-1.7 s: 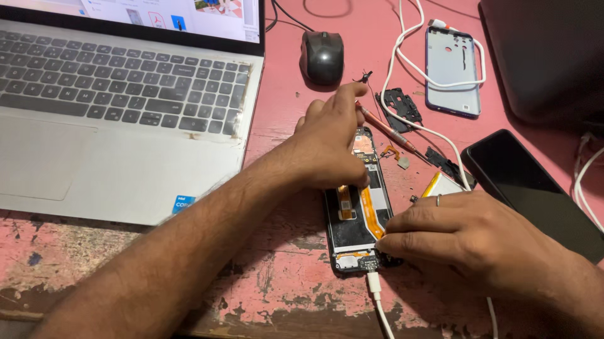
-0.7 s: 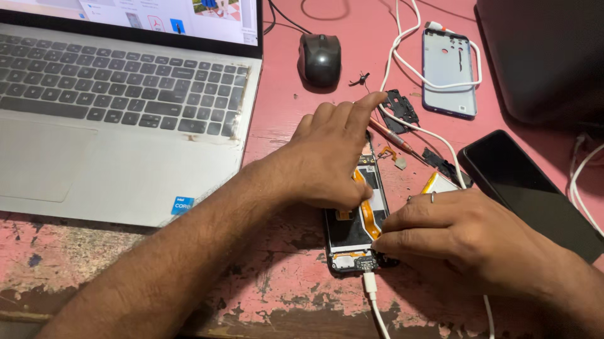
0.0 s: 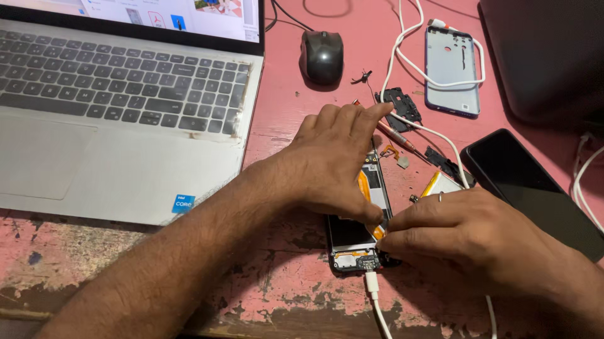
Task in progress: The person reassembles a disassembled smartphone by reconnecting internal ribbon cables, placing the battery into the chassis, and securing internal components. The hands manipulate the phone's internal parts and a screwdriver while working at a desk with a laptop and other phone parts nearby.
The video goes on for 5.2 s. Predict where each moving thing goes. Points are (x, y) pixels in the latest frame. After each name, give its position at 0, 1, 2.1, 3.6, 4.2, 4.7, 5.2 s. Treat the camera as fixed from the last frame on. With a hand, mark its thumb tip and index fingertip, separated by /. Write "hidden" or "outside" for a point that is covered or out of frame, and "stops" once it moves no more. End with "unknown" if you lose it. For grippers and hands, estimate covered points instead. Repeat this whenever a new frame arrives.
left hand: (370, 218)/(383, 103) (358, 194)/(367, 95) (369, 216)/(372, 98) (363, 218)/(371, 93) (364, 217)/(371, 93) (361, 217)/(372, 99) (363, 222)/(373, 105)
right hand: (409, 266)/(381, 242) (401, 258)/(390, 241) (407, 262)/(386, 239) (379, 267)/(359, 178) (364, 254)/(356, 170) (391, 217)/(360, 172) (392, 225)/(372, 198)

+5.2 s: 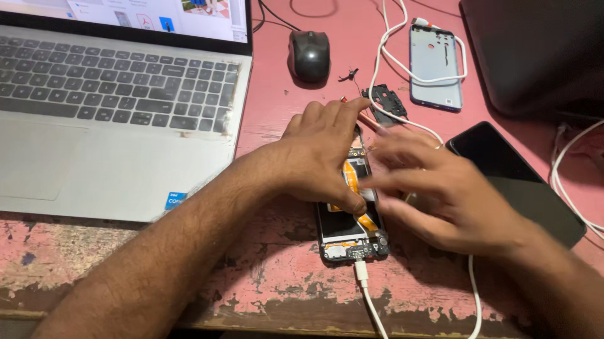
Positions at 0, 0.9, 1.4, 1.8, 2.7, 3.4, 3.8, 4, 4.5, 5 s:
right hand: (380, 216)/(360, 191) (407, 248)/(374, 233) (389, 255)/(378, 242) (387, 266)/(378, 238) (387, 263)/(385, 236) (390, 266)/(383, 235) (387, 267)/(379, 234) (389, 265)/(381, 234) (384, 264)/(382, 234) (385, 269)/(381, 234)

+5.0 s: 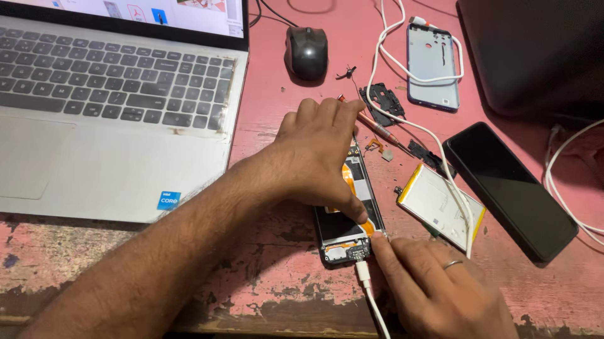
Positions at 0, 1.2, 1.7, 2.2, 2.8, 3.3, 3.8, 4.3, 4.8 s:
left hand: (356, 220)/(356, 103) (365, 232)/(357, 108) stops

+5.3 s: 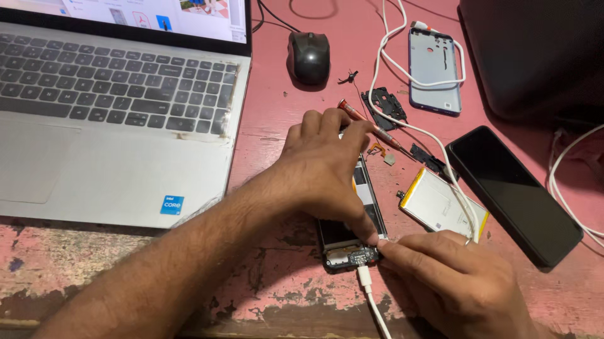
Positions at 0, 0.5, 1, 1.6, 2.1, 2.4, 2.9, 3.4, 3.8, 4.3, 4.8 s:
left hand: (366, 241)/(364, 131) (374, 245)/(367, 123) (366, 238)/(365, 116) (365, 238)/(361, 117) (367, 237)/(361, 116) (365, 235)/(359, 115) (365, 236)/(360, 116) (366, 237)/(358, 119) (365, 237)/(358, 119) (361, 231)/(357, 115) (350, 169)/(344, 81)

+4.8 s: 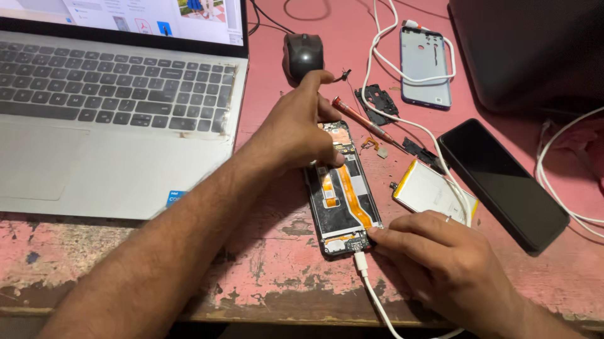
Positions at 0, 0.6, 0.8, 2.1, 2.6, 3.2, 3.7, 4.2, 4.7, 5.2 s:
opened smartphone chassis: (342, 190) (338, 192) (339, 192) (352, 214) stops
white battery with yellow edges: (435, 195) (430, 197) (432, 191) (357, 213) (355, 215) (353, 221) stops
left hand: (341, 161)/(332, 76) (321, 124)/(313, 89) (319, 153)/(314, 102) (329, 173)/(318, 125) stops
right hand: (378, 256)/(374, 233) (421, 219)/(443, 186) (441, 202)/(453, 185) (374, 217)/(369, 177) (368, 217)/(366, 183) (369, 245)/(359, 191) (381, 243)/(356, 194) (370, 239)/(355, 167) (360, 213)/(345, 167) (365, 199)/(348, 167)

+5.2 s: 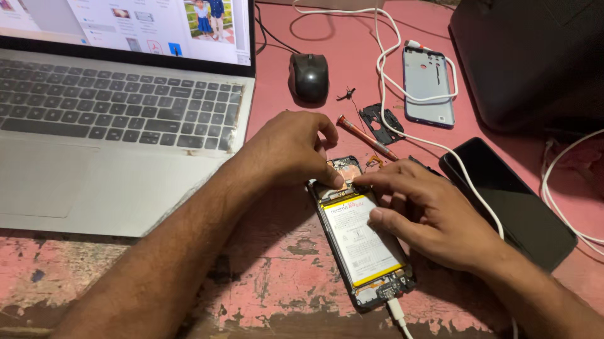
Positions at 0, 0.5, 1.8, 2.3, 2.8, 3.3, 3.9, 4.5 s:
small sensor with orange flex cable: (376, 161) (376, 161) (376, 161) (376, 161) (382, 167) (384, 173) (387, 182) (387, 177)
left hand: (335, 187)/(326, 144) (335, 190)/(327, 145) (334, 188)/(326, 146) (335, 188)/(327, 146) (335, 187)/(330, 161) (341, 194)/(333, 160) (378, 186)/(382, 159) (362, 181)/(355, 162)
right hand: (374, 218)/(358, 185) (379, 207)/(361, 183) (389, 209)/(357, 187) (386, 230)/(352, 192) (390, 179)/(392, 162) (399, 170)/(403, 170) (396, 181)/(387, 169) (397, 178)/(390, 169)

